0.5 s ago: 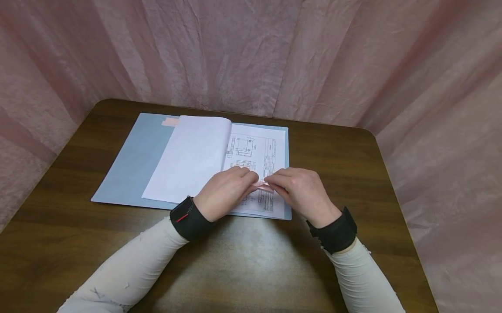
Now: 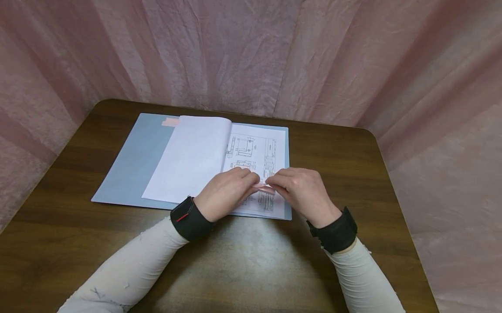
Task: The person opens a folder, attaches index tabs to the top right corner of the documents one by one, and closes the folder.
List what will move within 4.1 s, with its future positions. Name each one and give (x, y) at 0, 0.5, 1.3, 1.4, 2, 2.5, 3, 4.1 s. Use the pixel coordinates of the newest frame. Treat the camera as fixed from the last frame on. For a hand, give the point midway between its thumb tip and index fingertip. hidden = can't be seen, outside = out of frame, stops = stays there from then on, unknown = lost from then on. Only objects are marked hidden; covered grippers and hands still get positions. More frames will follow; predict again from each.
pink index tab pad: (263, 190) (263, 191) (265, 194) (264, 194) (257, 198) (256, 215) (256, 223) (252, 223)
single pink index tab: (264, 183) (263, 185) (265, 185) (265, 184) (269, 178) (271, 172) (272, 172) (275, 173)
left hand: (257, 189) (258, 189) (261, 194) (261, 194) (257, 194) (252, 214) (248, 221) (249, 197)
right hand: (266, 186) (263, 188) (268, 183) (267, 182) (275, 176) (276, 174) stops

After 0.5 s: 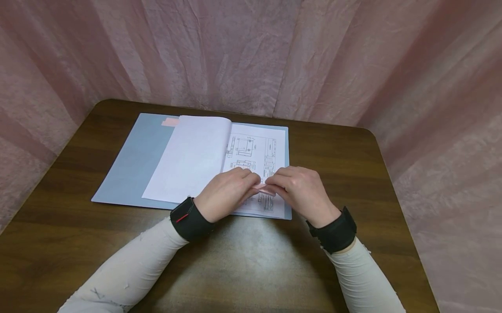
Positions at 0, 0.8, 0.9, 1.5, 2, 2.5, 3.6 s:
pink index tab pad: (264, 190) (265, 194) (264, 194) (257, 198) (256, 215) (256, 222) (252, 223)
single pink index tab: (264, 184) (265, 184) (265, 184) (269, 178) (271, 172) (272, 172) (275, 173)
left hand: (258, 189) (261, 194) (261, 194) (257, 193) (252, 213) (248, 221) (249, 196)
right hand: (263, 188) (268, 183) (267, 182) (275, 176) (276, 174) stops

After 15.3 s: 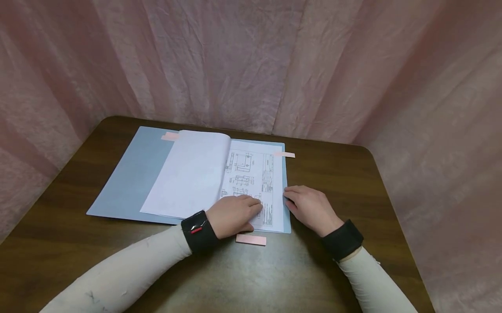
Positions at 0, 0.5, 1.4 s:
right hand: (282, 198) (282, 210) (276, 220)

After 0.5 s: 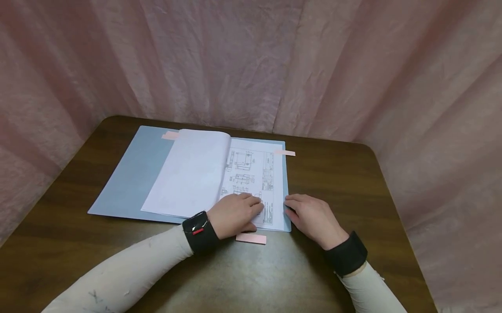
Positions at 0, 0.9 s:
right hand: (282, 208) (276, 218)

